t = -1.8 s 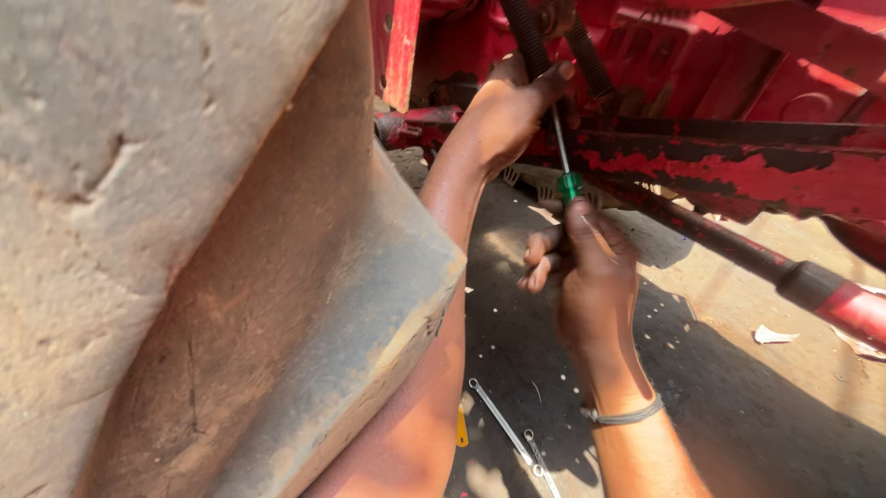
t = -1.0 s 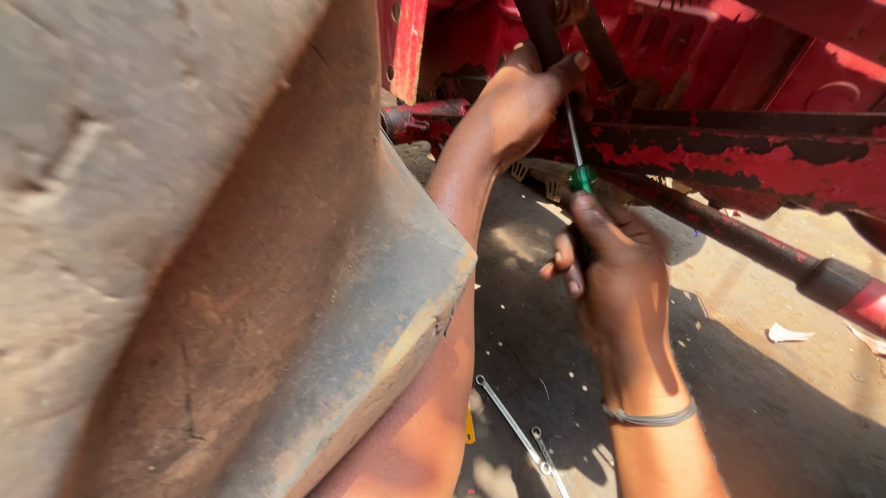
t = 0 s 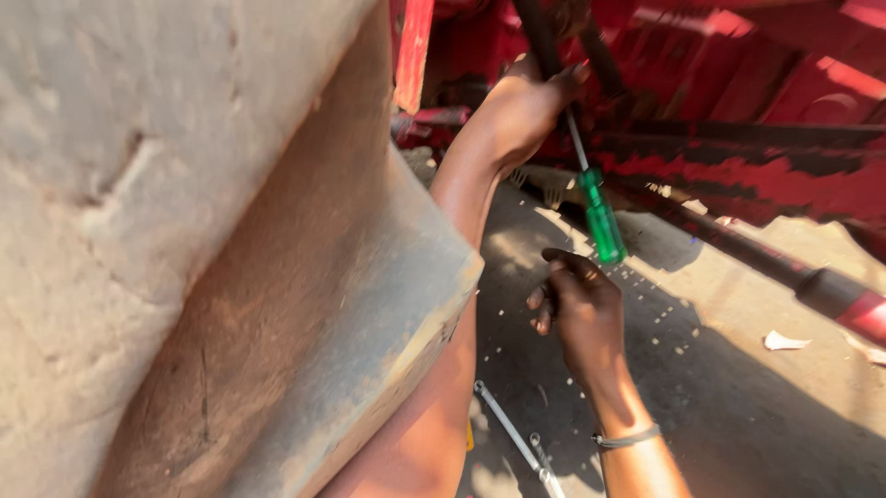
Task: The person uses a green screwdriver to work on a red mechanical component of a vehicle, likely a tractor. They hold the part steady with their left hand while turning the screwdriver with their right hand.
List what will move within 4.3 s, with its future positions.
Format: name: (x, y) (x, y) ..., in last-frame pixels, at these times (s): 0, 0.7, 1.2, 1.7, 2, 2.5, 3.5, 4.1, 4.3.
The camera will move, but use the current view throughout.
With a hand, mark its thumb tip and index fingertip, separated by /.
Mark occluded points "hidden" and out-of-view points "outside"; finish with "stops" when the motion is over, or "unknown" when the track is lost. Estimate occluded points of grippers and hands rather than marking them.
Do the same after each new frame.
left hand: (592, 65)/(586, 78) (588, 65)/(581, 85) (582, 66)/(582, 91) (575, 63)/(571, 76) (577, 66)/(571, 70) (579, 63)/(582, 88) (579, 65)/(581, 67) (536, 35)/(566, 82) (536, 37)/(567, 85)
right hand: (557, 259)/(541, 252) (562, 215)/(583, 189) (599, 201)/(555, 199) (598, 200)/(560, 196) (561, 216)/(574, 204) (637, 194)/(569, 191) (592, 218)/(555, 226) (588, 217)/(550, 228) (569, 220)/(584, 203)

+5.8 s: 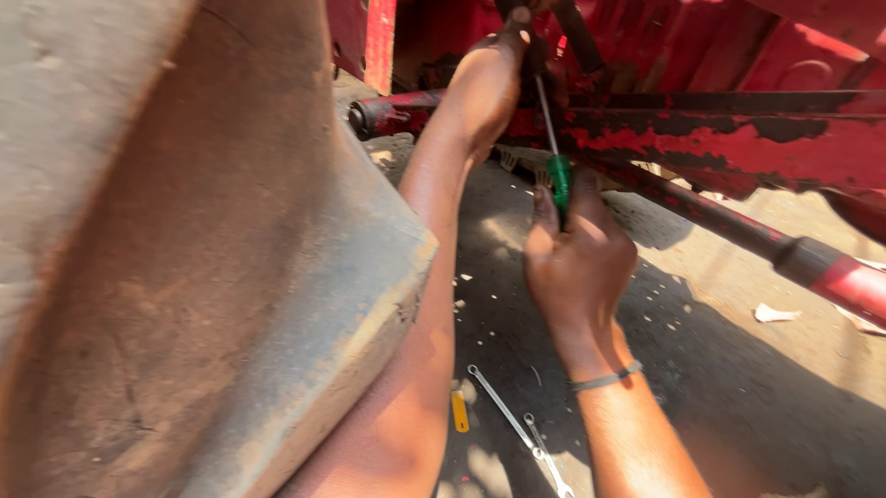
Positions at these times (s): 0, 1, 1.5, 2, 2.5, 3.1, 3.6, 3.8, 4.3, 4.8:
green-handled screwdriver: (558, 163) (561, 161) (556, 162) (556, 158) (554, 160) (561, 158) (547, 160) (550, 161) (580, 207) (555, 5)
left hand: (517, 15)/(544, 59) (516, 13)/(549, 55) (520, 20)/(549, 60) (526, 28)/(537, 55) (530, 28)/(541, 40) (520, 28)/(466, 13) (548, 94)/(535, 105) (520, 84)/(495, 77) (556, 173)/(563, 151) (560, 28)/(562, 9)
right hand: (547, 187)/(571, 167) (592, 180)/(526, 191) (543, 192)/(560, 185) (546, 193)/(559, 174) (548, 188)/(533, 182) (558, 207)/(580, 170) (545, 207)/(569, 203) (550, 208)/(557, 191) (585, 243)/(610, 226) (676, 146)/(724, 72)

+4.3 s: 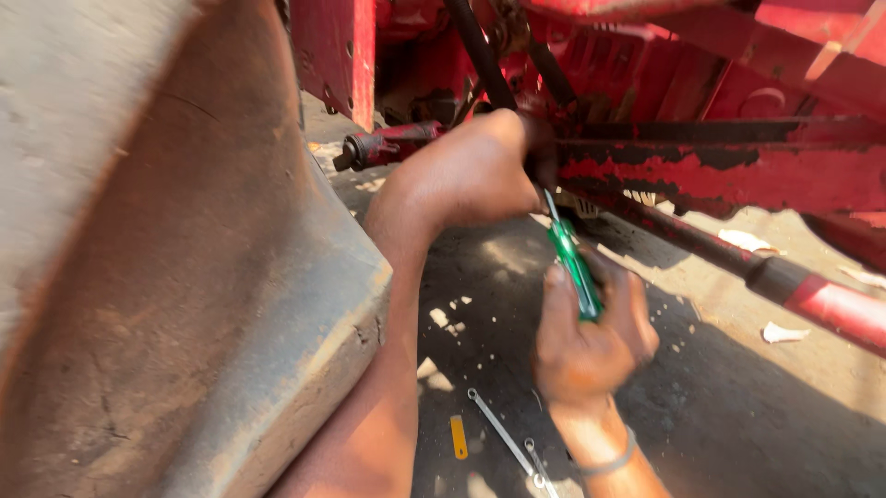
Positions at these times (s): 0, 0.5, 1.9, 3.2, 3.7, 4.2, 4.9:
green-handled screwdriver: (558, 231) (519, 51) (403, 55) (407, 42) (420, 16) (395, 16) (434, 14)
left hand: (535, 199)/(541, 179) (525, 71)/(527, 54) (437, 22)/(422, 13) (415, 3)/(426, 3) outside/(468, 8) outside/(452, 28) outside/(469, 30)
right hand: (563, 266)/(586, 249) (634, 174)/(669, 108) (589, 207)/(630, 157) (587, 202)/(632, 152) (585, 203)/(631, 153) (592, 204)/(634, 155) (582, 200)/(627, 151)

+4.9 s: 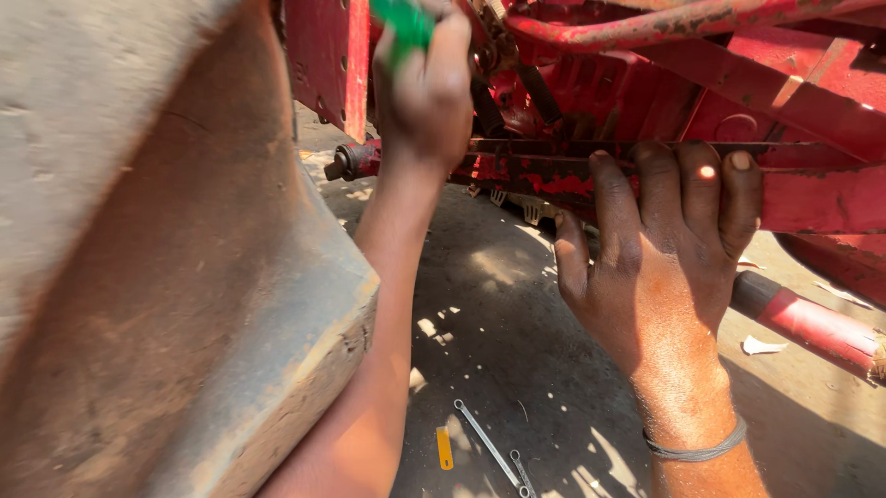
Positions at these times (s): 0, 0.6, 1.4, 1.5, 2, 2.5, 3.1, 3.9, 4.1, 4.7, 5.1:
green-handled screwdriver: (426, 32) (461, 28) (416, 89) (408, 70) (431, 32) (379, 71) (410, 121) (414, 31) (458, 30) (438, 71) (424, 107)
left hand: (452, 18)/(460, 48) (479, 32)/(476, 36) (408, 62)/(419, 71) (408, 40)/(423, 54) (454, 11)/(446, 13) (368, 46)/(383, 41) (415, 104)/(428, 93) (436, 6)/(449, 31) (487, 22)/(479, 8) (460, 45)/(464, 48) (413, 89)/(431, 89)
right hand: (567, 215)/(610, 168) (564, 216)/(607, 171) (565, 223)/(606, 162) (561, 215)/(602, 160) (562, 215)/(605, 162) (564, 214)/(606, 170) (567, 220)/(608, 163) (558, 217)/(603, 160) (558, 221)/(604, 161) (557, 232)/(601, 161) (558, 219)/(598, 159)

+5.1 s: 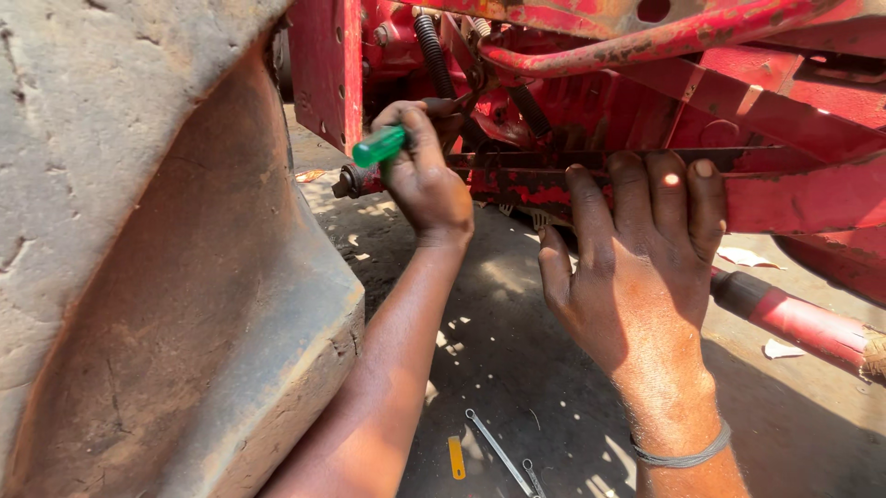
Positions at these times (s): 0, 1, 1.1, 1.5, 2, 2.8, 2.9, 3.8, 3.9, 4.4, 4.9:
green-handled screwdriver: (418, 127) (433, 82) (462, 73) (433, 119) (426, 100) (428, 129) (424, 131) (443, 142) (461, 150) (429, 124) (423, 98)
left hand: (407, 111)/(425, 110) (452, 72)/(450, 69) (483, 66)/(481, 62) (447, 100)/(452, 106) (440, 81)/(445, 92) (432, 116)/(432, 112) (423, 120)/(429, 117) (454, 108)/(468, 122) (469, 118)/(486, 134) (441, 91)/(452, 127) (439, 57)/(444, 100)

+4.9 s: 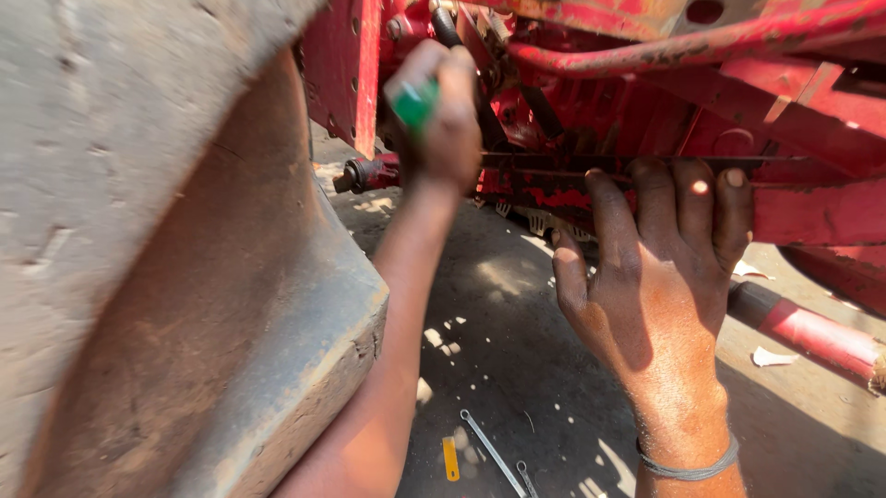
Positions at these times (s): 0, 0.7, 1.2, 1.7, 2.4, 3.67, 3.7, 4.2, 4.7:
green-handled screwdriver: (438, 94) (412, 128) (422, 133) (422, 124) (402, 81) (430, 136) (424, 130) (437, 100) (403, 64)
left hand: (456, 53)/(458, 97) (398, 98)/(413, 122) (422, 99)/(436, 122) (417, 81)/(435, 112) (424, 36)/(429, 75) (421, 104)/(428, 126) (415, 97)/(422, 121) (446, 52)/(457, 94) (413, 22)/(427, 61)
right hand: (565, 229)/(600, 171) (564, 231)/(601, 175) (565, 241)/(601, 179) (564, 242)/(598, 178) (562, 239)/(601, 185) (564, 241)/(602, 178) (562, 236)/(601, 174) (565, 249)/(598, 186) (564, 239)/(599, 180)

